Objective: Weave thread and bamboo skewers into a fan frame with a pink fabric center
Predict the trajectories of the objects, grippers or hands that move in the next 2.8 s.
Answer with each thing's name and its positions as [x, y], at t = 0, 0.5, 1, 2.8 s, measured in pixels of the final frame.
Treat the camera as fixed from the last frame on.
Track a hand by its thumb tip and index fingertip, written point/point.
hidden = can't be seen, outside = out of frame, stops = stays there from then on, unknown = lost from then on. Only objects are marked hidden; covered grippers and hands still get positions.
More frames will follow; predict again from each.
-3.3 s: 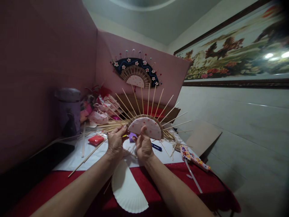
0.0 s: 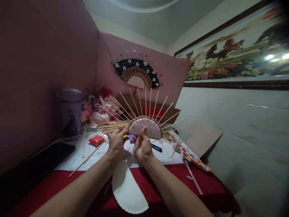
bamboo skewer fan frame with pink fabric center: [145, 127] [147, 127] [147, 126] [139, 126]
right hand: [144, 125]/[138, 126] [147, 125]/[141, 125] [151, 124]/[142, 126] unknown

